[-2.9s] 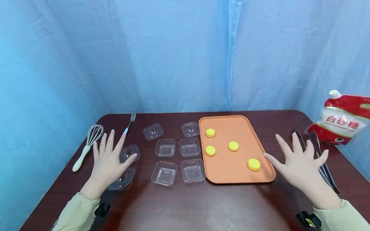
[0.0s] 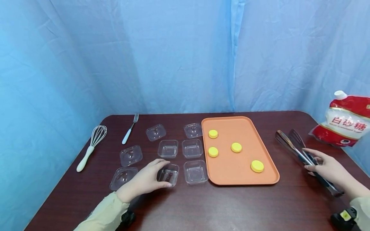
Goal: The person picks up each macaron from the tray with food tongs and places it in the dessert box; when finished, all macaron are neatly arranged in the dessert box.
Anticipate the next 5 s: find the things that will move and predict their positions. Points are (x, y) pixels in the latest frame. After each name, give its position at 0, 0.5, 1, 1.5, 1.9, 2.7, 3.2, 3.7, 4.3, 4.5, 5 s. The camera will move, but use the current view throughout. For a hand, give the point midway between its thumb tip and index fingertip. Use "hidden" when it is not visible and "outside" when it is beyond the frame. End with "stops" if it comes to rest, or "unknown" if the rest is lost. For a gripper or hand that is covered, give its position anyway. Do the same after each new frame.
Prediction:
metal food tongs: (308, 159) (301, 156) (300, 156) (299, 161) (299, 163) (297, 169) (297, 171) (296, 171) (296, 170) (296, 170) (292, 169)
right hand: (305, 156) (301, 153) (297, 156) (294, 163) (297, 166) (293, 174) (292, 175) (292, 176) (293, 175) (293, 174) (289, 172)

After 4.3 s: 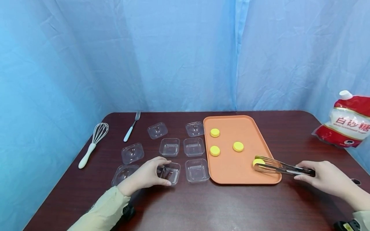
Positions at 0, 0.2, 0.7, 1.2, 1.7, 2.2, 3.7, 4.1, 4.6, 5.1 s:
metal food tongs: (299, 171) (298, 170) (295, 169) (287, 166) (273, 162) (258, 158) (218, 163) (210, 164) (204, 166) (199, 165)
yellow macaron: (258, 164) (259, 164) (255, 162) (247, 160) (235, 156) (221, 155) (185, 166) (178, 169) (172, 172) (169, 171)
right hand: (295, 175) (295, 174) (291, 172) (284, 169) (271, 164) (257, 161) (221, 165) (214, 164) (206, 166) (201, 166)

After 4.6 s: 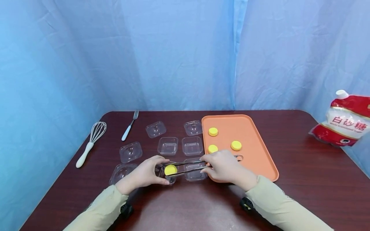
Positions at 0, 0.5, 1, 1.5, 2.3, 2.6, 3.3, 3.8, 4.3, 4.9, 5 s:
metal food tongs: (202, 165) (197, 164) (194, 164) (194, 164) (200, 161) (212, 158) (248, 151) (263, 150) (266, 153) stops
right hand: (204, 165) (199, 165) (197, 166) (197, 166) (204, 162) (214, 160) (247, 152) (262, 153) (265, 154) stops

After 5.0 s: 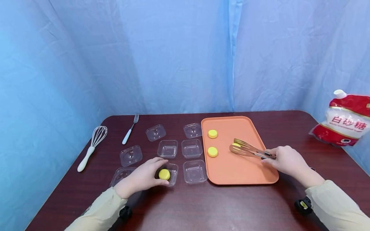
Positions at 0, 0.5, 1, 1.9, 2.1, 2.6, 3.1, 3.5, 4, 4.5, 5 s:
yellow macaron: (236, 148) (236, 148) (236, 147) (236, 147) (236, 147) (236, 147) (236, 146) (236, 146) (235, 144) (234, 142) (229, 145)
left hand: (172, 171) (177, 164) (188, 164) (196, 169) stops

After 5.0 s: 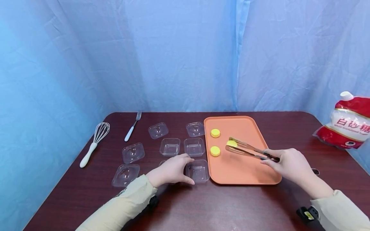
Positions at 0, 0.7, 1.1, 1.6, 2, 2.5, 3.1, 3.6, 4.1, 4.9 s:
metal food tongs: (266, 157) (256, 161) (249, 165) (240, 168) (236, 170) (236, 170) (234, 170) (234, 170) (234, 170) (243, 162)
yellow macaron: (231, 145) (220, 151) (213, 156) (205, 162) (202, 166) (202, 168) (200, 168) (200, 169) (198, 173) (198, 173)
right hand: (263, 156) (254, 163) (247, 165) (238, 169) (234, 170) (233, 170) (233, 171) (232, 170) (232, 170) (241, 163)

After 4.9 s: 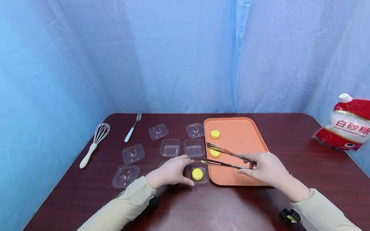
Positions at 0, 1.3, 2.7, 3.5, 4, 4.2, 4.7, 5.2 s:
metal food tongs: (242, 163) (246, 159) (246, 159) (246, 160) (246, 160) (246, 160) (246, 158) (247, 156)
left hand: (197, 171) (197, 170) (173, 146) (175, 147) stops
right hand: (240, 164) (245, 159) (245, 161) (245, 161) (245, 161) (245, 163) (244, 160) (244, 156)

